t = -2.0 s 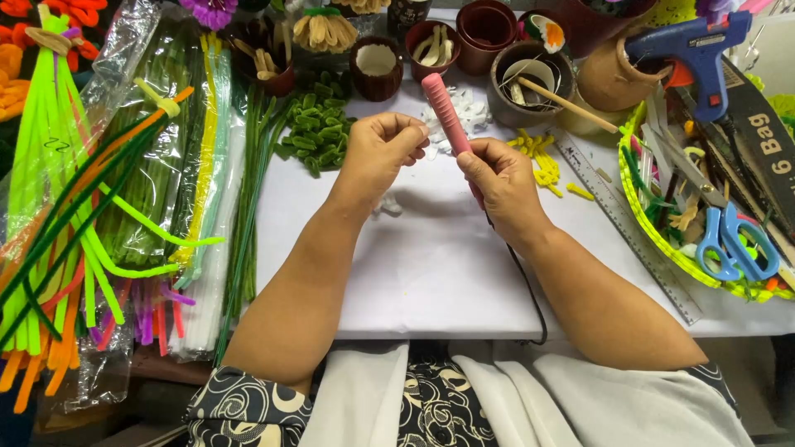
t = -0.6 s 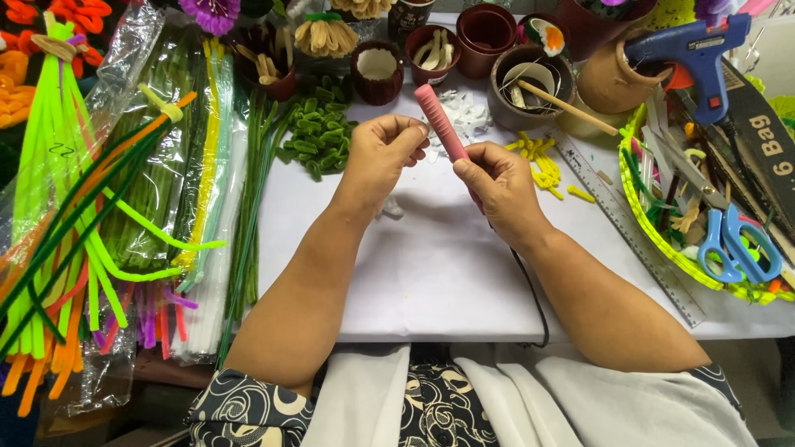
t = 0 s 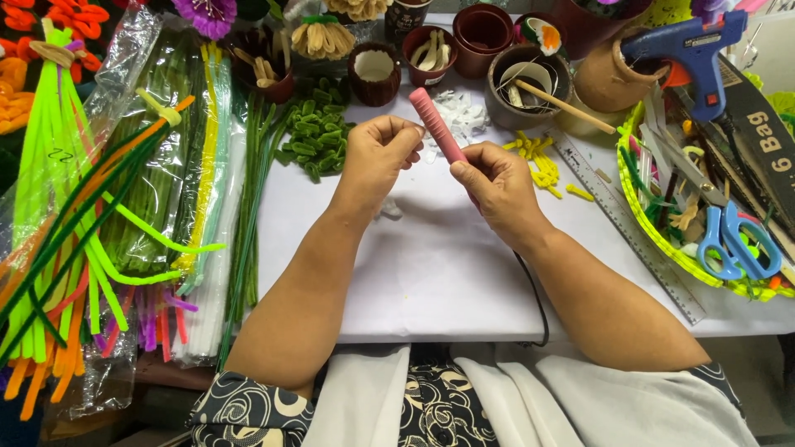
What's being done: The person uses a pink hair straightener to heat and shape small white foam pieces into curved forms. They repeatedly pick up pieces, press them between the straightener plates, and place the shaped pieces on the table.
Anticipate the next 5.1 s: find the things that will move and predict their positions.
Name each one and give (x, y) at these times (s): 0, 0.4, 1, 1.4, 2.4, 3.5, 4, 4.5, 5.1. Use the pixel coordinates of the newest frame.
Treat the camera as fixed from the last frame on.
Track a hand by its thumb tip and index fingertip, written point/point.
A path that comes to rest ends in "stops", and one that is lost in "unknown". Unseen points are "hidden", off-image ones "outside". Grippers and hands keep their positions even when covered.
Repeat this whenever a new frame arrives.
pink hair straightener: (451, 149) (454, 146) (451, 149) (454, 146) (489, 117) (480, 123) (475, 124) (480, 122) (495, 120)
small white foam piece: hidden hidden hidden hidden hidden hidden (435, 136) (452, 145) (459, 151)
left hand: (421, 133)/(422, 136) (419, 130)/(423, 130) (423, 136)/(425, 136) (420, 132)/(422, 134) (409, 148)/(414, 149) (386, 195)/(390, 187) (435, 139)/(431, 126) (447, 143)/(447, 140) (451, 144)/(451, 151)
right hand: (450, 164)/(452, 163) (454, 162)/(455, 161) (450, 166)/(453, 166) (455, 160)/(454, 160) (488, 131)/(485, 134) (479, 134)/(476, 137) (479, 139)/(464, 138) (486, 138)/(468, 133) (467, 152)/(479, 132)

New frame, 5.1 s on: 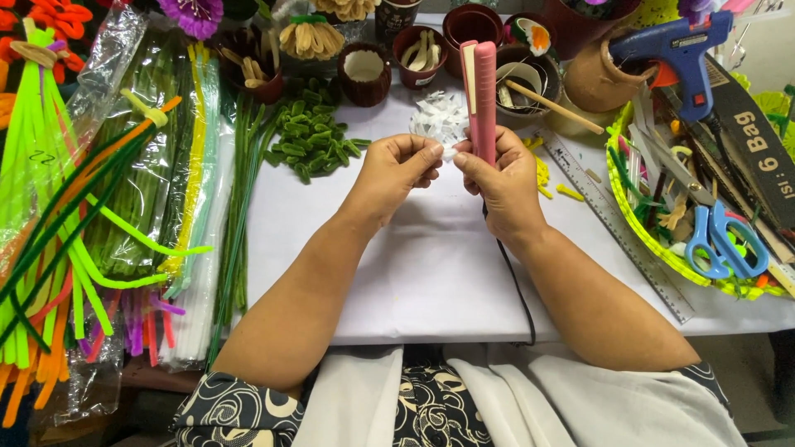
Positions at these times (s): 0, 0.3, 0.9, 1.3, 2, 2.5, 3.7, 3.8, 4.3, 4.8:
pink hair straightener: (483, 122) (485, 126) (487, 126) (489, 126) (493, 123) (490, 124) (451, 144) stops
small white foam piece: (448, 153) (450, 156) (451, 157) (452, 159) (452, 153) (450, 152) (422, 126) stops
left hand: (440, 145)/(440, 152) (445, 153)/(446, 159) (448, 157)/(445, 155) (448, 159)/(446, 156) (446, 155)/(444, 150) (441, 157)/(443, 162) (416, 127)/(417, 136) (418, 128)/(417, 137) (423, 132)/(422, 141) (416, 133)/(418, 139)
right hand: (456, 154)/(468, 133) (452, 158)/(470, 135) (451, 157)/(468, 137) (450, 159)/(468, 137) (457, 154)/(470, 136) (458, 152)/(469, 137) (455, 153)/(446, 156) (453, 155)/(446, 157) (451, 157)/(448, 160) (448, 158)/(442, 156)

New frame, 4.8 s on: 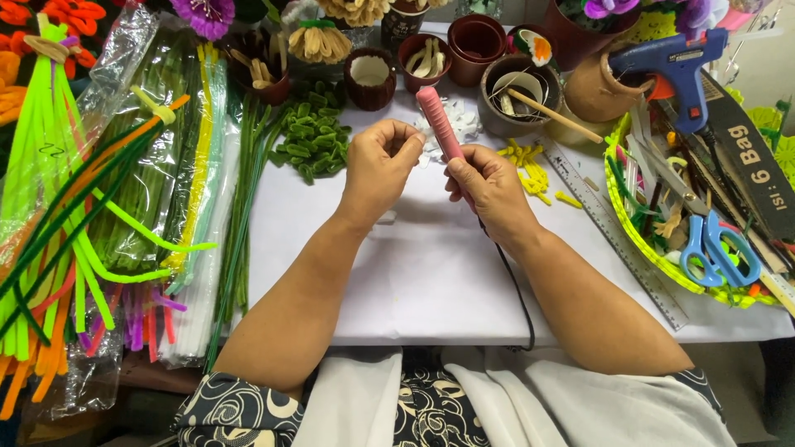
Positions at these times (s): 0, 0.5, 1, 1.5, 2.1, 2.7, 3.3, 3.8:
left hand: (421, 137)/(422, 143) (417, 135)/(418, 140) (419, 138)/(423, 144) (421, 140)/(425, 143) (424, 132)/(425, 141) (427, 138)/(423, 146) (379, 126)/(373, 141) (381, 231)/(387, 213)
right hand: (451, 162)/(445, 161) (472, 151)/(449, 160) (452, 157)/(444, 167) (454, 158)/(446, 164) (457, 157)/(447, 166) (452, 167)/(445, 171) (455, 156)/(451, 162) (460, 151)/(456, 159)

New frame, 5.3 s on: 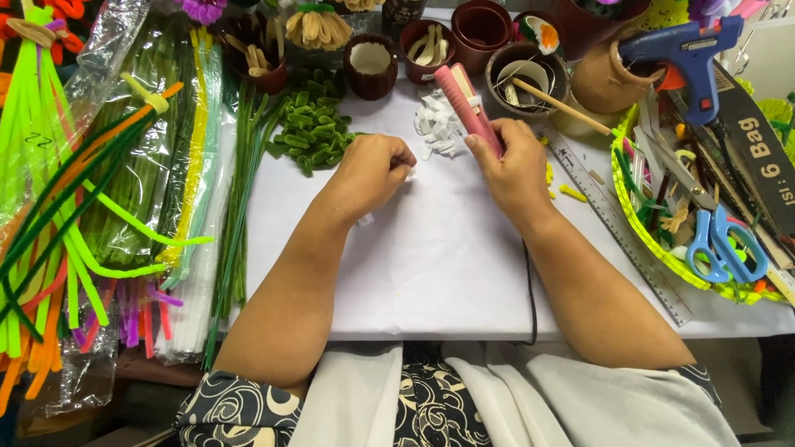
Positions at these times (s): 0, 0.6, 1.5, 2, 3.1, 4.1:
pink hair straightener: (478, 127) (466, 123) (460, 132) (467, 129) (484, 116) (444, 145)
small white foam piece: (410, 174) (411, 135) (435, 153) (440, 158) (418, 144) (422, 133)
left hand: (403, 168)/(408, 168) (400, 137)/(405, 120) (424, 163)/(426, 132) (426, 167)/(429, 137) (409, 144)/(404, 103) (421, 133)/(397, 92)
right hand: (467, 138)/(486, 131) (473, 135)/(466, 147) (467, 143)/(444, 142) (477, 138)/(447, 137) (499, 129)/(464, 128) (448, 158)/(439, 158)

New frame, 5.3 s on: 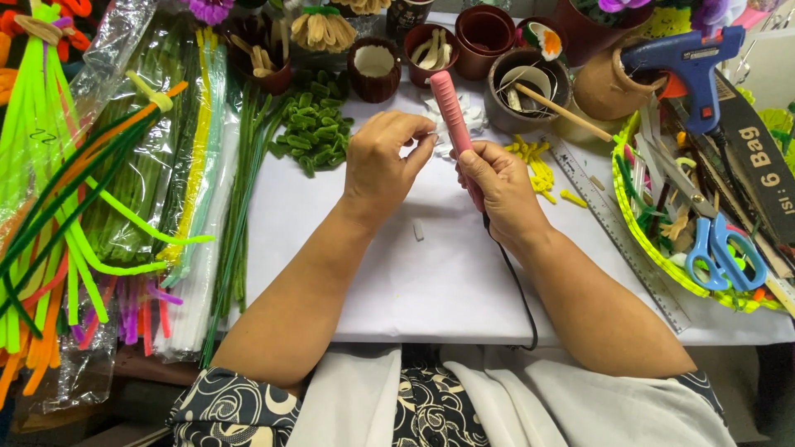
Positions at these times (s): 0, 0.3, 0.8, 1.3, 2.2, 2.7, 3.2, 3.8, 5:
pink hair straightener: (461, 139) (462, 139) (461, 139) (457, 139) (458, 142) (464, 139) (494, 121) (490, 117) (466, 134)
small white foam piece: (419, 231) (419, 231) (419, 231) (419, 231) (419, 231) (419, 231) (419, 231) (422, 232) (441, 156)
left hand: (436, 133)/(432, 131) (437, 130)/(432, 134) (434, 129)/(430, 136) (429, 128)/(428, 137) (423, 125)/(424, 135) (414, 119)/(413, 126) (395, 153)/(397, 150) (410, 237)/(419, 224) (439, 162)/(444, 151)
right hand: (463, 153)/(456, 158) (464, 153)/(458, 157) (463, 154)/(456, 160) (461, 155)/(453, 159) (459, 157)/(455, 160) (462, 154)/(459, 152) (480, 128)/(496, 120) (471, 132)/(500, 116) (474, 148)/(450, 145)

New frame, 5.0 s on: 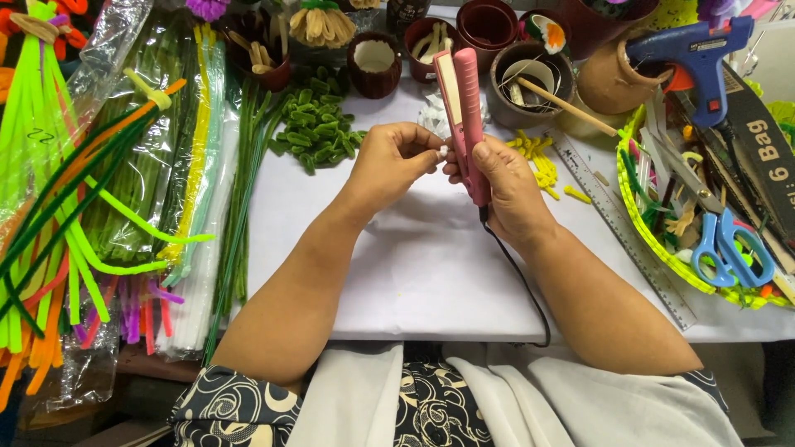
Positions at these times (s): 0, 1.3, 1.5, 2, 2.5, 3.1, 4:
pink hair straightener: (467, 129) (451, 144) (452, 144) (458, 139) (457, 139) (453, 143) (451, 145)
small white foam piece: (442, 151) (425, 114) (429, 122) (426, 115) (427, 113) (428, 119) (430, 125)
left hand: (440, 158)/(446, 146) (418, 114)/(417, 112) (422, 117)/(420, 114) (425, 114)/(423, 111) (422, 112)/(419, 118) (415, 112)/(415, 125) (421, 118)/(422, 126)
right hand: (475, 144)/(451, 141) (454, 159)/(445, 160) (457, 158)/(449, 159) (461, 153)/(455, 157) (461, 154)/(454, 158) (455, 154)/(449, 160) (454, 158)/(448, 163)

